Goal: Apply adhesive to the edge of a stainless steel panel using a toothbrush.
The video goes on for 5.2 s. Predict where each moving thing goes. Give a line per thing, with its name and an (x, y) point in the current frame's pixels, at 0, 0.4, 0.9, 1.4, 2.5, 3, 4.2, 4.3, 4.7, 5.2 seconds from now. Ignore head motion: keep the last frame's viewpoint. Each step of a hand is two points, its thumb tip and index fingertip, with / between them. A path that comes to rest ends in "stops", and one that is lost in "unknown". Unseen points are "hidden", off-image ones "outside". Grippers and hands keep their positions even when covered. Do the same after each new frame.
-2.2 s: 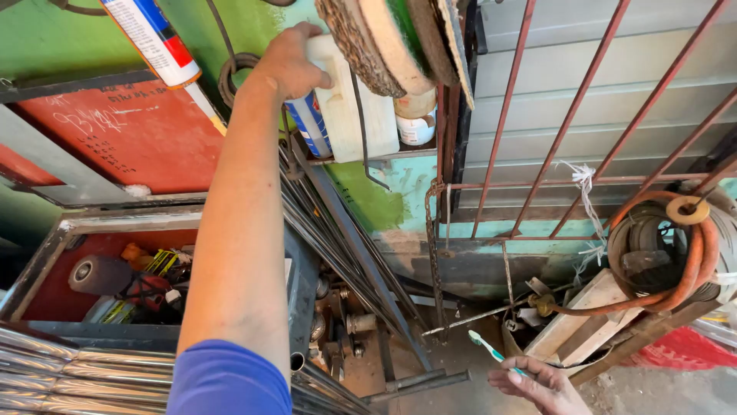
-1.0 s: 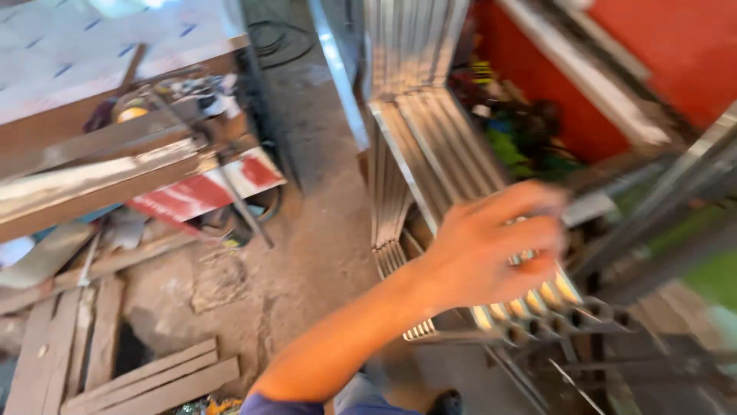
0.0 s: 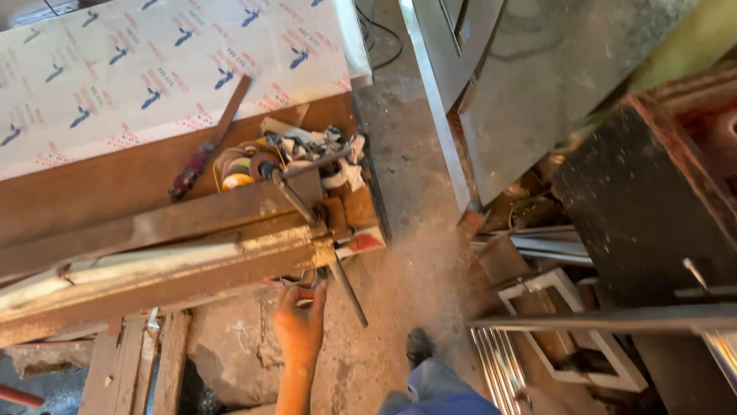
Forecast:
green and white toothbrush: hidden (432, 134) (396, 40) (384, 35) (377, 43) stops
left hand: (322, 286)/(314, 296) (273, 149)/(259, 151) (275, 132)/(282, 144) (271, 134)/(284, 151) (335, 114)/(329, 126) (333, 113)/(328, 125) stops
right hand: (516, 381)/(515, 375) (451, 148)/(446, 137) (405, 35)/(410, 35) (389, 30)/(396, 28) (380, 38)/(383, 34) stops

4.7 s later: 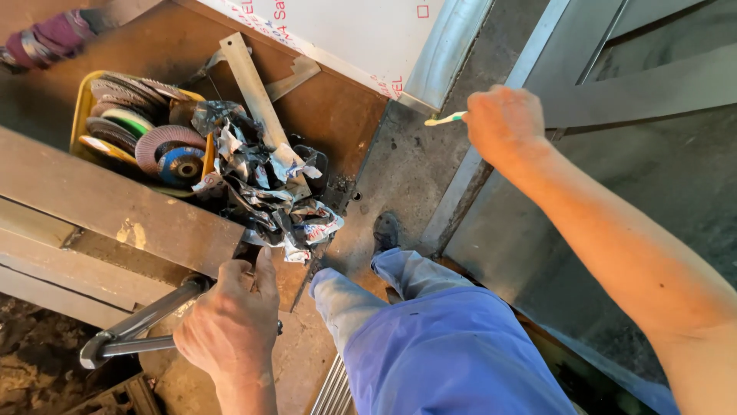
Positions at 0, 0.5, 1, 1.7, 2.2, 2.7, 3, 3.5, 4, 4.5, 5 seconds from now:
green and white toothbrush: (456, 116) (460, 116) (462, 114) (463, 113) (470, 140) (415, 162) (410, 133) (423, 120) (425, 117) (444, 141) (461, 114)
left hand: (264, 255)/(243, 271) (264, 252)/(243, 272) (264, 249)/(243, 268) (267, 246)/(245, 266) (274, 249)/(254, 271) (303, 281)/(279, 283) (302, 285)/(280, 285) (292, 280)/(280, 285) (283, 279)/(271, 282) (288, 277)/(272, 283) (278, 271)/(263, 276)
right hand: (469, 117)/(483, 117) (471, 116)/(485, 117) (475, 114)/(486, 114) (477, 111)/(488, 111) (485, 149)/(494, 150) (418, 165)/(407, 165) (418, 134)/(404, 126) (428, 120)/(411, 114) (434, 115)/(418, 110) (435, 159)/(426, 161) (459, 133)/(461, 139)

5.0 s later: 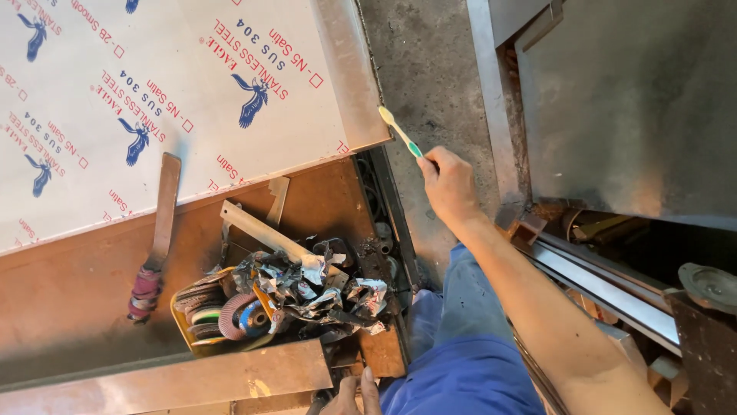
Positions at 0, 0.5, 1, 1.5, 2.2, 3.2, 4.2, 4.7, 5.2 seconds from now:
green and white toothbrush: (409, 143) (415, 143) (417, 138) (402, 140) (378, 150) (359, 130) (357, 82) (349, 74) (362, 92)
right hand: (420, 158)/(427, 161) (426, 159)/(433, 162) (427, 150)/(435, 154) (407, 156)/(417, 168) (378, 171)/(385, 187) (359, 146)/(366, 164) (358, 99)/(368, 111) (351, 93)/(361, 106) (362, 102)/(372, 114)

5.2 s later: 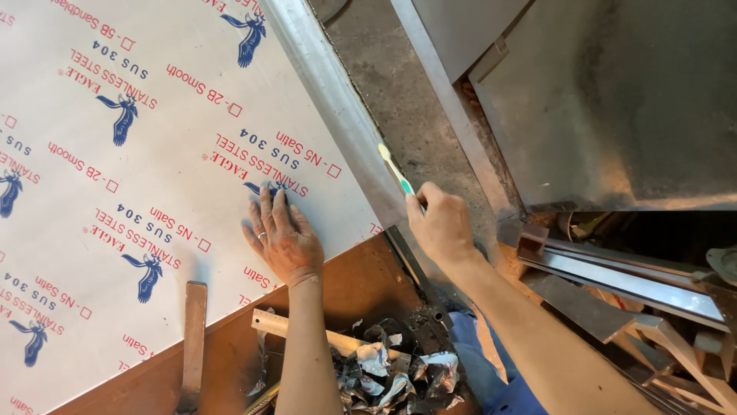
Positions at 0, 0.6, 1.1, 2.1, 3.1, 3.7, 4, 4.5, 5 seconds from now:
green and white toothbrush: (401, 180) (388, 144) (387, 143) (379, 124) (405, 168) (427, 210) (414, 177) (462, 214) (445, 197)
left hand: (291, 207)/(279, 191) (294, 205)/(283, 189) (294, 204)/(281, 187) (294, 204)/(280, 186) (294, 207)/(281, 190) (296, 208)/(284, 190) (296, 206)/(285, 190) (310, 203)/(297, 184) (322, 189)/(308, 167)
right hand: (405, 190)/(415, 198) (398, 161)/(406, 173) (391, 151)/(401, 163) (385, 133)/(395, 144) (412, 182)/(423, 192) (435, 225)/(444, 233) (422, 195)/(432, 204) (479, 225)/(476, 241) (462, 204)/(458, 214)

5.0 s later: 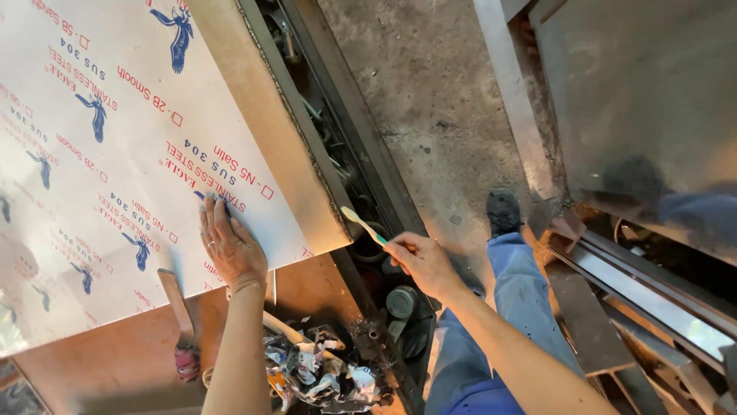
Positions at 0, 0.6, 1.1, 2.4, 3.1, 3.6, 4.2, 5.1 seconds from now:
green and white toothbrush: (374, 234) (377, 227) (360, 204) (277, 63) outside outside outside (257, 73)
left hand: (233, 222)/(218, 200) (229, 216)/(215, 197) (222, 228)/(208, 209) (201, 213)/(184, 193) (157, 138)/(130, 131) (166, 141)/(139, 135) (158, 146)/(137, 141) (203, 207)/(172, 202)
right hand: (389, 246)/(387, 254) (393, 231)/(396, 236) (377, 216)/(385, 222) (292, 72)/(310, 88) outside outside outside (263, 78)/(284, 87)

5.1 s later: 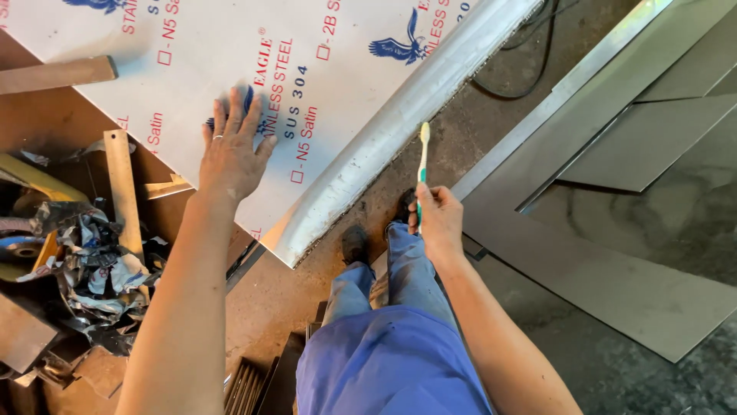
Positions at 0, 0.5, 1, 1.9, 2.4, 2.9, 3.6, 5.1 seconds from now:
green and white toothbrush: (423, 173) (500, 110) outside outside outside outside outside outside
left hand: (276, 140)/(258, 95) (283, 135)/(265, 90) (317, 101)/(290, 76) (431, 237)/(415, 237) (514, 250)/(507, 257) (540, 224)/(529, 233) (550, 227)/(541, 234) (559, 225)/(551, 232)
right hand: (423, 183)/(419, 196) (507, 126)/(507, 140) outside/(603, 18) outside outside outside outside outside

